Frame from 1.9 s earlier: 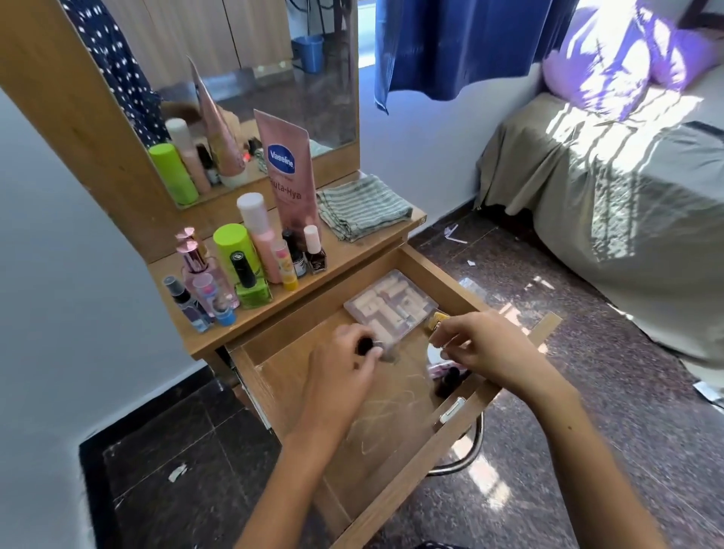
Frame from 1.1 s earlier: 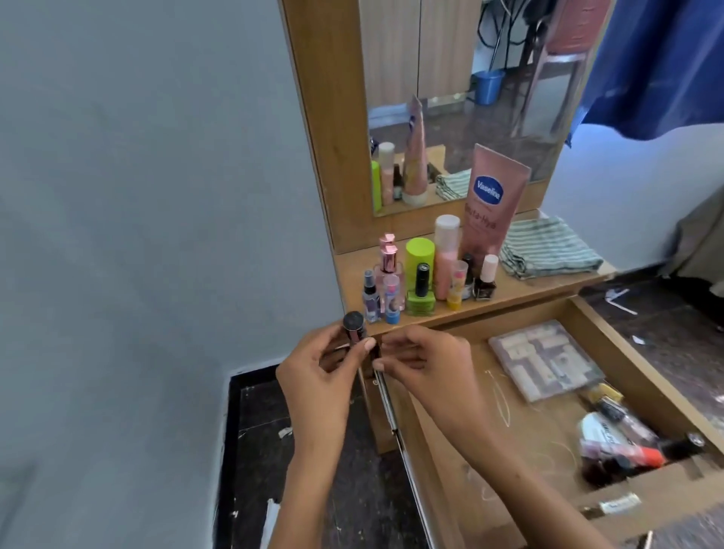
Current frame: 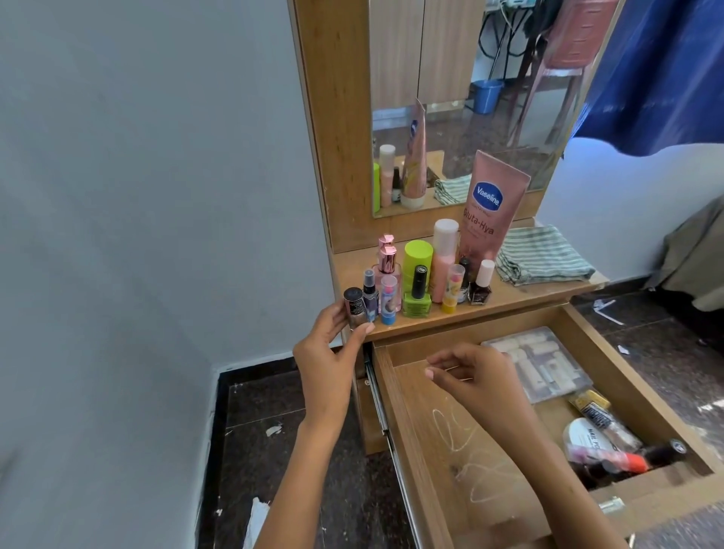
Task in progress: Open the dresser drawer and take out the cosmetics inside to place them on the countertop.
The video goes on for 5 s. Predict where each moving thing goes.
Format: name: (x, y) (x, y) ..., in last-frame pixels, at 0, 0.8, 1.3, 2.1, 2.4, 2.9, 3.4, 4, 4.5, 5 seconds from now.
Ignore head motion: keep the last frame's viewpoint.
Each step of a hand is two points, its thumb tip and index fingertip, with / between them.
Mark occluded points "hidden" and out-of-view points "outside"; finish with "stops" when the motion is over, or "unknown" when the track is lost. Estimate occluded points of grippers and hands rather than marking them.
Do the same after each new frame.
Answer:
pink lip balm with red base: (609, 458) (609, 458) (615, 452) (380, 279) (338, 226) (365, 258) stops
dark maroon nail polish: (596, 474) (596, 474) (596, 474) (596, 474) (596, 474) (596, 474) (596, 474) (596, 474) (587, 450) (505, 339)
left hand: (373, 324)/(350, 297) (534, 413)/(526, 399) (581, 437)/(588, 432) (398, 280)/(391, 245) (350, 226)/(343, 200) (368, 264)/(372, 246) (355, 247)/(349, 217) (577, 405)/(587, 395) (596, 447)/(603, 437) (500, 341)/(493, 307)
right hand: (424, 373)/(426, 365) (578, 403)/(559, 391) (628, 428)/(596, 410) (411, 335)/(417, 322) (412, 350)/(414, 345) (428, 359)/(429, 358) (436, 358)/(436, 355) (612, 395)/(589, 377) (637, 436)/(613, 410) (484, 354)/(488, 337)

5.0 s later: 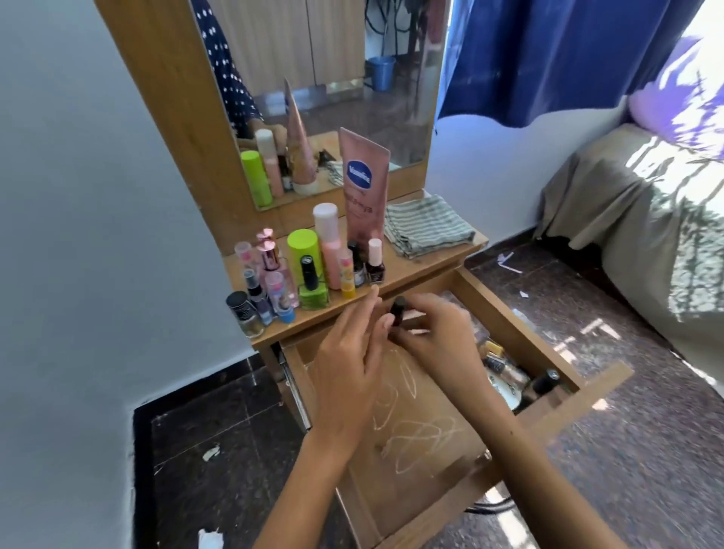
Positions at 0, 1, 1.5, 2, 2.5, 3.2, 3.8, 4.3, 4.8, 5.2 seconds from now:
dark maroon nail polish: (397, 314) (360, 269) stops
clear bottle with black cap: (506, 370) (506, 370) (512, 373) (518, 375) (447, 348) (226, 162) (281, 221) (288, 236) stops
left hand: (388, 317)/(380, 285) (380, 354)/(361, 309) (390, 353)/(369, 313) (486, 374)/(508, 354) (452, 360)/(451, 335) (242, 163)/(232, 129) (293, 226)/(290, 204) (283, 237)/(298, 223) (256, 153)/(278, 135) (475, 331)/(489, 324)
right hand: (382, 331)/(384, 314) (362, 287)/(369, 280) (403, 319)/(396, 313) (528, 353)/(510, 342) (461, 372)/(459, 340) (311, 278)/(310, 270) (346, 315)/(343, 318) (362, 321)/(360, 322) (396, 326)/(392, 321) (529, 333)/(510, 321)

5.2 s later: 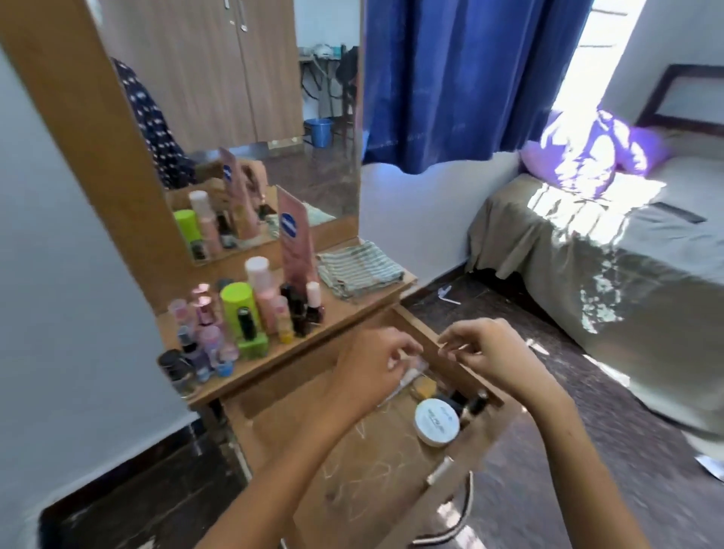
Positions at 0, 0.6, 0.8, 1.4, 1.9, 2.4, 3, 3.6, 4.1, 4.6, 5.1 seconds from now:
gold nail polish with black cap: (474, 406) (464, 403) (407, 371) (346, 370) (294, 373) (147, 357) (147, 332) (175, 327) (179, 321) stops
yellow nail polish with black cap: (425, 388) (425, 388) (425, 388) hidden hidden (304, 400) (291, 387) (273, 384) (243, 356) (237, 352) (234, 348)
left hand: (409, 364)/(422, 356) (475, 408)/(470, 398) (420, 369)/(417, 366) (360, 358)/(356, 348) (305, 359)/(303, 344) (158, 338)/(152, 318) (155, 323)/(149, 309) (167, 326)/(165, 307) (201, 387)/(155, 362) (193, 384)/(161, 361) (192, 375)/(167, 351)
right hand: (457, 361)/(440, 351) (479, 354)/(467, 345) (452, 362)/(444, 356) (417, 387)/(414, 375) (382, 405)/(380, 391) (306, 386)/(301, 390) (291, 419)/(291, 395) (266, 415)/(275, 390) (236, 378)/(242, 357) (230, 376)/(249, 362) (227, 371)/(247, 356)

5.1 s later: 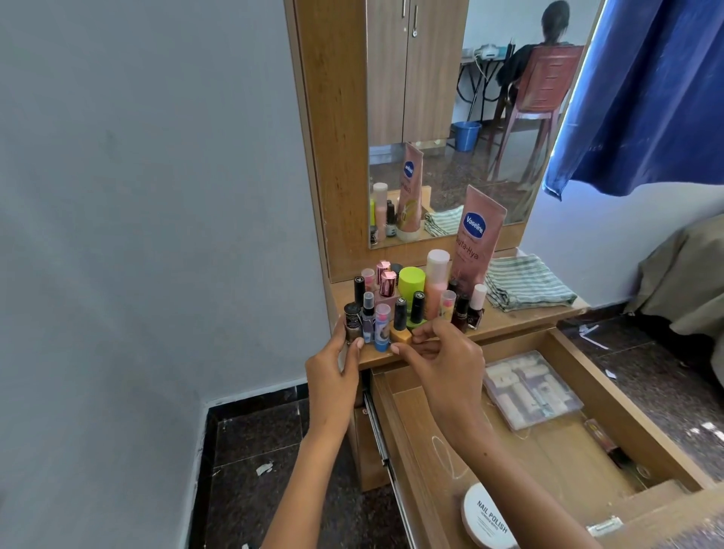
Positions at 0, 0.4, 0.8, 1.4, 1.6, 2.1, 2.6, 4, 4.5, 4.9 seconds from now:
slim peach bottle with black cap: (605, 443) (605, 443) (605, 443) (605, 443) (605, 443) (594, 450) (494, 368) (438, 323) stops
round white nail polish remover tub: (490, 516) (490, 516) (490, 516) (490, 516) (490, 516) (490, 516) (490, 516) (490, 516) (493, 520) (504, 473)
left hand: (361, 340)/(343, 315) (371, 356)/(353, 327) (487, 474)/(500, 447) (559, 422)/(564, 406) (589, 443)/(613, 439) (587, 446)/(589, 442) (494, 372)/(493, 361) (465, 402)/(446, 366) (475, 528)/(510, 477) (517, 492)/(520, 427)
right hand: (392, 346)/(411, 338) (410, 358)/(420, 350) (513, 429)/(503, 421) (632, 425)/(620, 404) (657, 431)/(644, 407) (636, 418)/(628, 400) (506, 378)/(501, 338) (441, 338)/(445, 328) (516, 437)/(517, 426) (518, 426)/(513, 416)

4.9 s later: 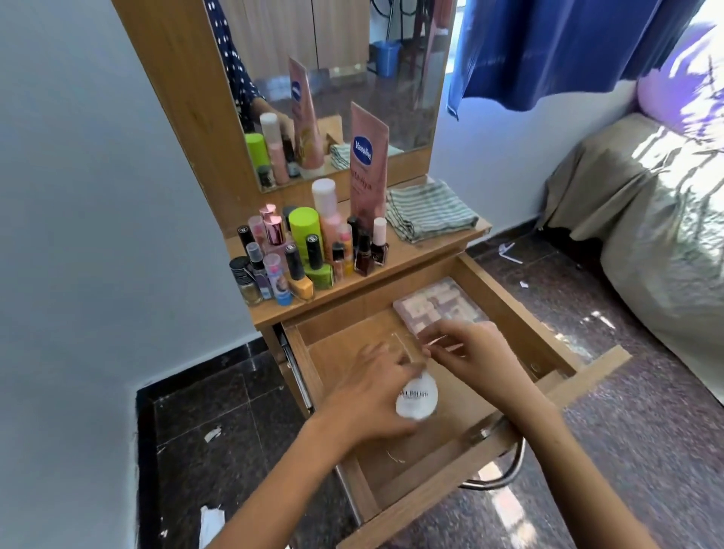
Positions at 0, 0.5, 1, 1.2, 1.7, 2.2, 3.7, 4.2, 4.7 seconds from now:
round white nail polish remover tub: (415, 395) (431, 269) (430, 245) (409, 235) (411, 250) stops
clear plastic box of false nails: (439, 308) (439, 308) (439, 308) (439, 308) (439, 308) (452, 310) (464, 178) (461, 191) (450, 198)
green and white striped cloth: (430, 211) (430, 211) (430, 211) (430, 211) (430, 211) (430, 211) hidden (484, 218) (494, 238)
left hand: (426, 410)/(428, 351) (435, 293)/(424, 251) (433, 265)/(415, 235) (422, 256)/(421, 232) (441, 325)/(437, 306) (460, 347)/(436, 303) (490, 198)/(432, 170) (482, 208)/(435, 182) (470, 206)/(433, 190)
right hand: (427, 350)/(421, 342) (458, 290)/(448, 282) (448, 296)/(445, 291) (446, 300)/(443, 298) (473, 311)/(469, 306) (471, 333)/(469, 330) (465, 242)/(462, 220) (472, 254)/(477, 239) (486, 276)/(482, 269)

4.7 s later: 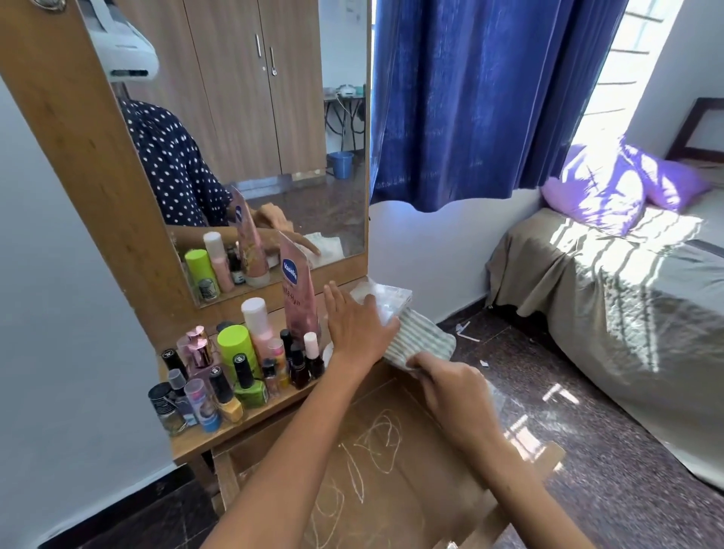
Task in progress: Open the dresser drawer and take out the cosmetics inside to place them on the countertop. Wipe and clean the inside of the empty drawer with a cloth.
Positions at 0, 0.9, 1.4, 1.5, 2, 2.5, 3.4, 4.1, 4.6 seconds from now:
clear plastic box of false nails: (379, 303) (368, 307) (366, 308) (366, 307) (364, 309) (361, 315) stops
green and white striped cloth: (420, 342) (394, 382) (367, 424) (365, 423) (398, 410) (414, 403) (374, 453) (384, 437) (329, 464)
left hand: (400, 308)/(368, 293) (388, 307)/(383, 296) (395, 308)/(394, 299) (390, 319)/(386, 303) (389, 331)/(382, 306) (283, 479)/(294, 458) (256, 506)/(238, 453) (254, 510)/(235, 458) (247, 515)/(235, 455)
right hand: (419, 378)/(413, 373) (392, 409)/(381, 395) (380, 416)/(362, 371) (374, 410)/(362, 375) (418, 398)/(402, 380) (438, 393)/(424, 375) (373, 500)/(357, 437) (354, 461)/(357, 414) (321, 498)/(301, 464)

